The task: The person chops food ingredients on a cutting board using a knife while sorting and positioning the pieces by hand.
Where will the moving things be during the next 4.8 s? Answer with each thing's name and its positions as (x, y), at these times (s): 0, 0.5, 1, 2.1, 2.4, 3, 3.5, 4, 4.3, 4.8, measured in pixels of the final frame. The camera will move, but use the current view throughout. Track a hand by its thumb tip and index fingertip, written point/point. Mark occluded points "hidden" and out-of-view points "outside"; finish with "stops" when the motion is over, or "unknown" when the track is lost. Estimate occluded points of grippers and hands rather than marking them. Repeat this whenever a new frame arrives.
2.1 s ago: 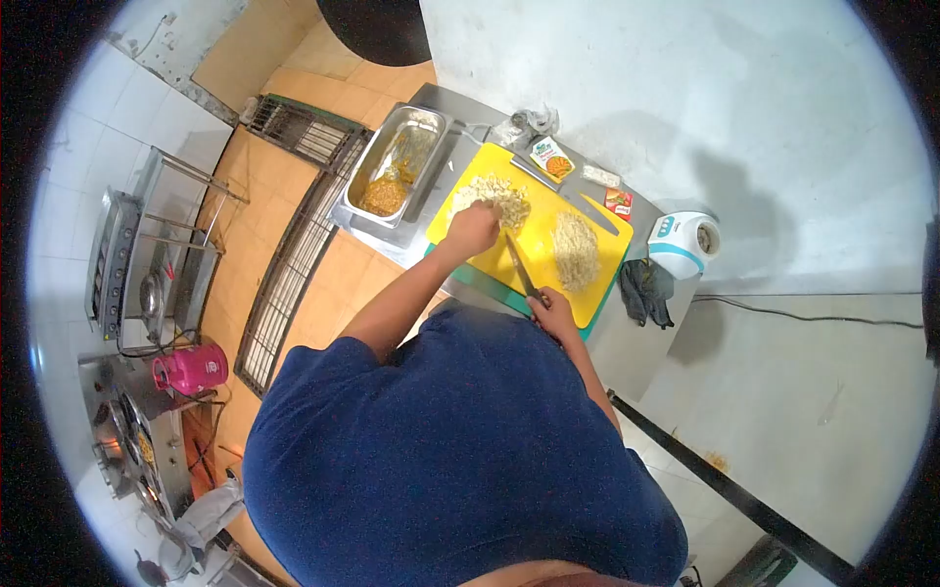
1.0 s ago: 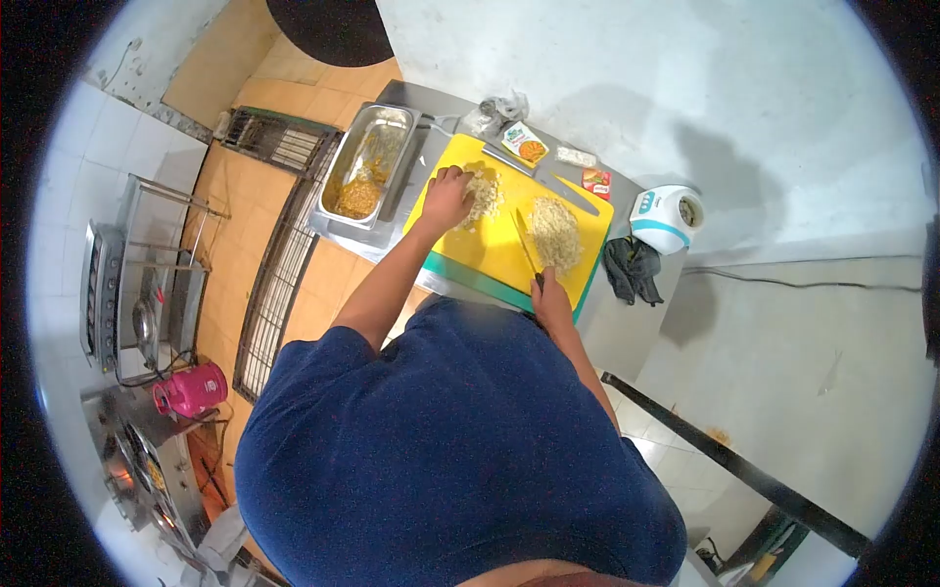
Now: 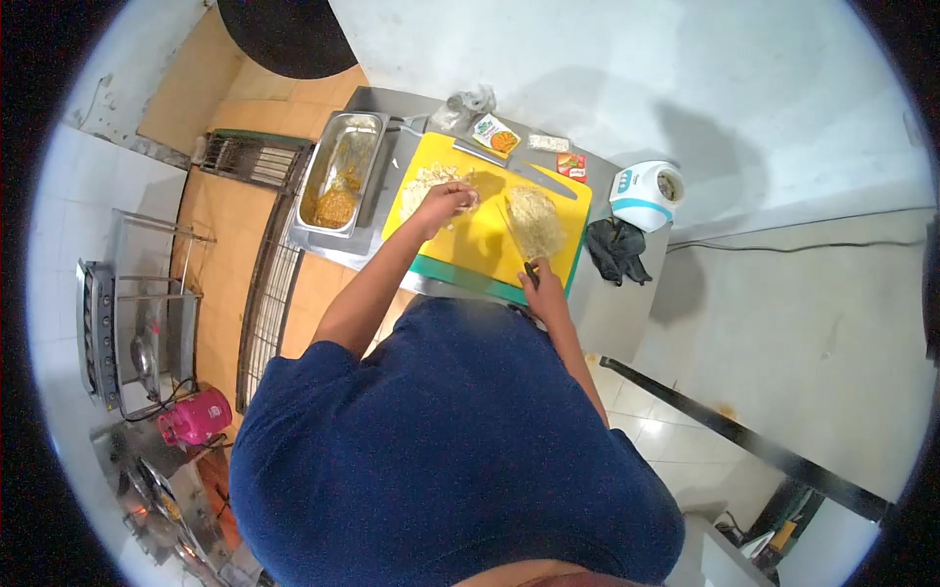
black-handled kitchen knife: (523, 252) (531, 255) (523, 263) (500, 248) (488, 249) (447, 250) (386, 231) (370, 235) (368, 230) (372, 225)
small pale garlic piece: (472, 201) (494, 212) (491, 221) (489, 222) (480, 219) (437, 217) (374, 197) hidden hidden hidden
left hand: (471, 195)/(473, 194) (494, 210)/(494, 210) (492, 225)/(495, 218) (499, 228)/(498, 218) (487, 226)/(487, 220) (442, 223)/(440, 220) (375, 200)/(378, 199) (341, 195)/(348, 195) (338, 202)/(345, 213) (347, 219)/(349, 227)
right hand: (521, 275)/(533, 267) (529, 277)/(542, 268) (532, 286)/(541, 280) (500, 279)/(501, 266) (483, 283)/(486, 271) (443, 278)/(445, 275) (383, 258)/(386, 260) (364, 262)/(367, 262) (361, 264)/(366, 256) (367, 254)/(369, 239)

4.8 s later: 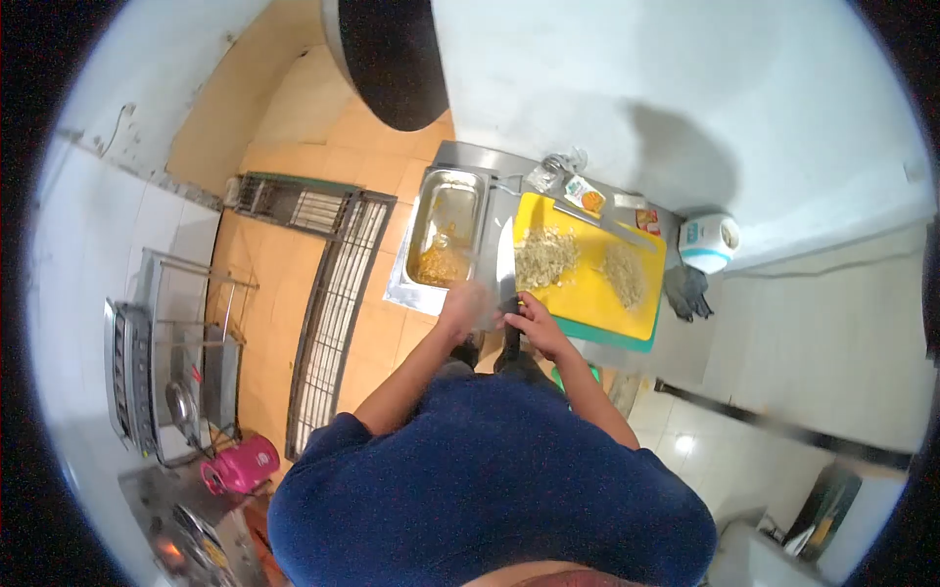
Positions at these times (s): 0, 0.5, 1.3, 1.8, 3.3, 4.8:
black-handled kitchen knife: (508, 289) (524, 287) (611, 296) (612, 310) (597, 302) (599, 286)
left hand: (479, 283)/(482, 290) (511, 297)/(517, 292) (567, 236)/(591, 254) (569, 297)/(583, 279) (579, 319)/(567, 275) (577, 317)/(573, 275)
right hand: (506, 317)/(504, 302) (527, 312)/(520, 300) (605, 314)/(605, 312) (612, 331)/(620, 317) (605, 327)/(598, 301) (606, 315)/(603, 289)

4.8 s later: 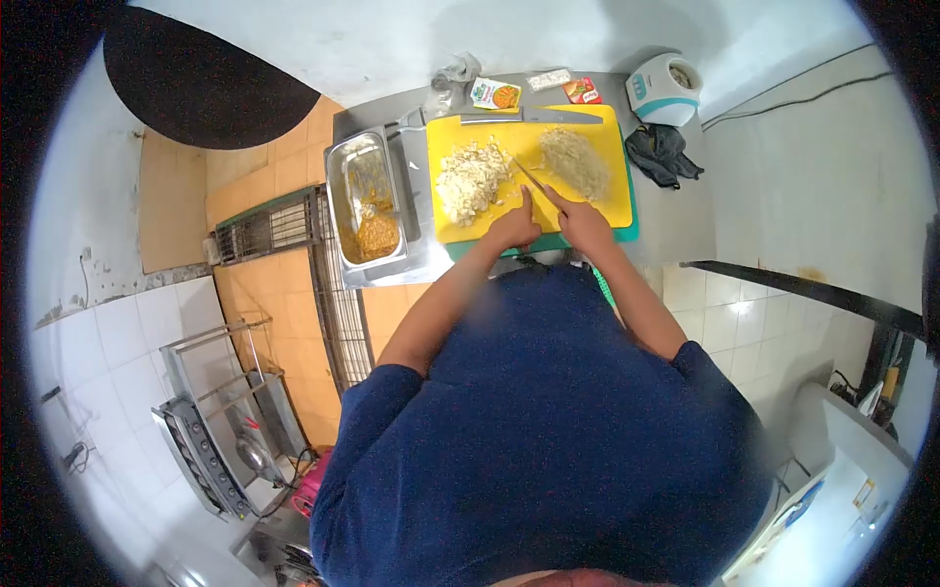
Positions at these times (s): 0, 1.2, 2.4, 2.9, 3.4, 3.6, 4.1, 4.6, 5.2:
black-handled kitchen knife: (540, 186) (540, 197) (558, 202) (540, 213) (537, 224) (538, 222) (553, 213) (559, 214) (569, 212)
left hand: (534, 229)/(514, 184) (536, 235)/(514, 186) (523, 206)/(520, 180) (458, 155)/(466, 136) (366, 140)/(380, 121) (298, 127)/(336, 143) (314, 105)/(358, 148) (507, 122)/(513, 128) (536, 170)/(535, 166)
right hand: (562, 216)/(546, 188) (562, 229)/(546, 201) (563, 231)/(570, 196) (539, 234)/(549, 201) (533, 245)/(543, 212) (535, 246)/(545, 212) (552, 238)/(558, 205) (560, 239)/(565, 207) (577, 240)/(577, 207)

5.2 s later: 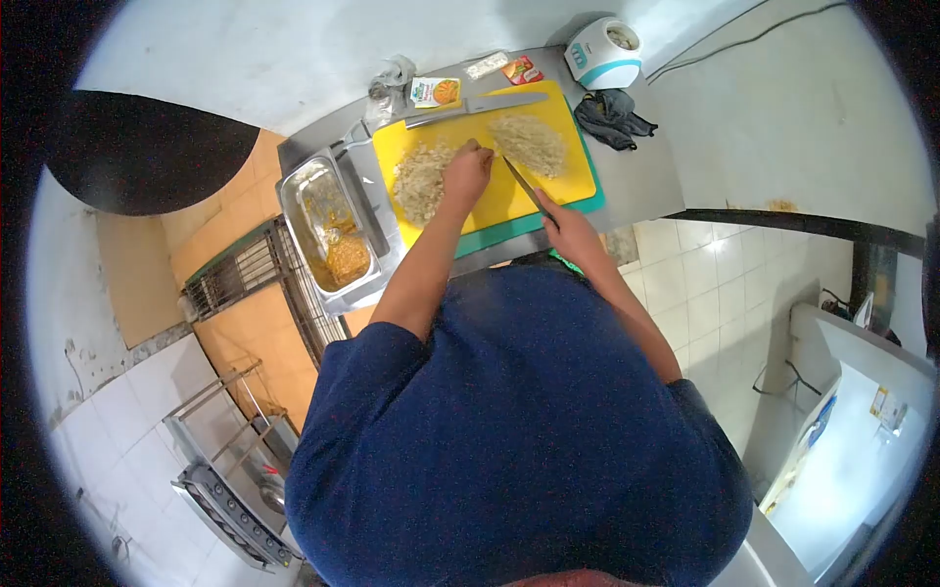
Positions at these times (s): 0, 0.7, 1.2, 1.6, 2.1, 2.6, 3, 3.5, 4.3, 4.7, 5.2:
left hand: (491, 160)/(489, 156) (482, 181)/(480, 180) (491, 182)/(488, 181) (491, 180)/(487, 181) (493, 181)/(488, 180) (493, 181)/(490, 181) (494, 181)/(490, 180) (493, 181)/(489, 178) (491, 184)/(494, 177) (485, 194)/(491, 175) (485, 205)/(489, 179)
right hand: (545, 221)/(539, 189) (539, 208)/(528, 179) (540, 218)/(525, 189) (536, 217)/(525, 187) (537, 220)/(526, 188) (536, 216)/(525, 187) (536, 216)/(522, 189) (536, 212)/(520, 186) (538, 213)/(525, 184) (545, 219)/(534, 189) (542, 217)/(535, 189)

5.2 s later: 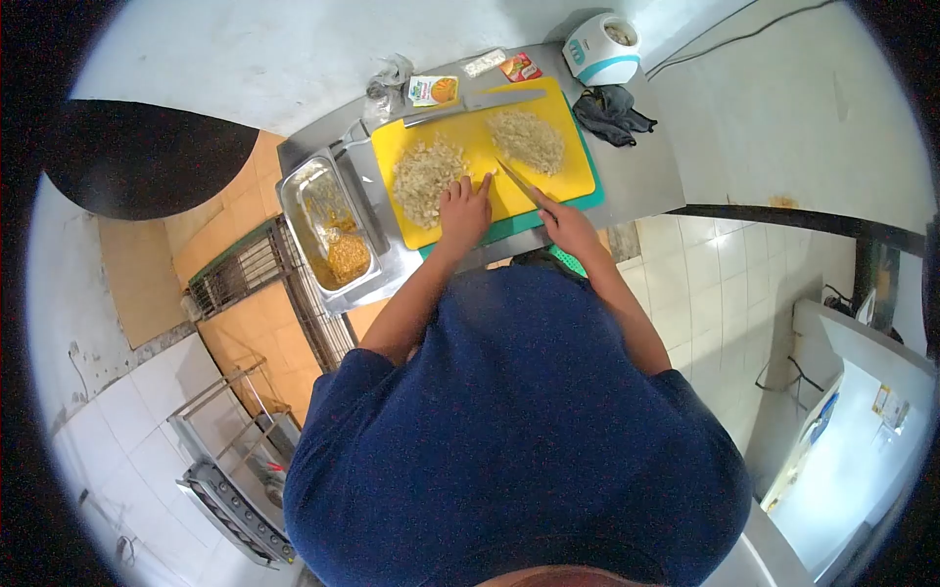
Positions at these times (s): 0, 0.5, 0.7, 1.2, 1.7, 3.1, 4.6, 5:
right hand: (541, 215)/(533, 187) (535, 200)/(519, 174) (534, 210)/(521, 184) (529, 213)/(518, 185) (523, 208)/(512, 182) (530, 207)/(517, 180) (522, 207)/(512, 182) (526, 207)/(525, 174)

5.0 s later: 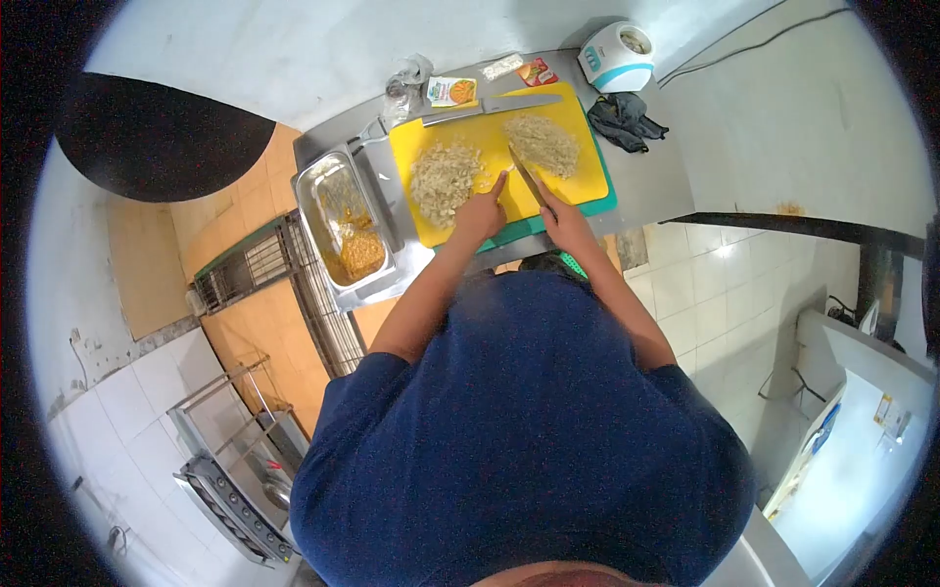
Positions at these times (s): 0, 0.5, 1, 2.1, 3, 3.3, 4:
black-handled kitchen knife: (530, 182) (546, 194) (538, 187) (535, 200) (536, 200) (533, 195) (524, 195)
left hand: (498, 211)/(503, 172) (497, 210)/(504, 172) (496, 214)/(501, 174) (493, 220)/(499, 182) (492, 222)/(498, 183) (492, 222)/(496, 183) (491, 220)/(498, 191)
right hand: (543, 209)/(542, 175) (560, 223)/(553, 199) (547, 211)/(538, 187) (550, 225)/(540, 203) (552, 226)/(540, 205) (549, 221)/(536, 198) (545, 221)/(532, 199)

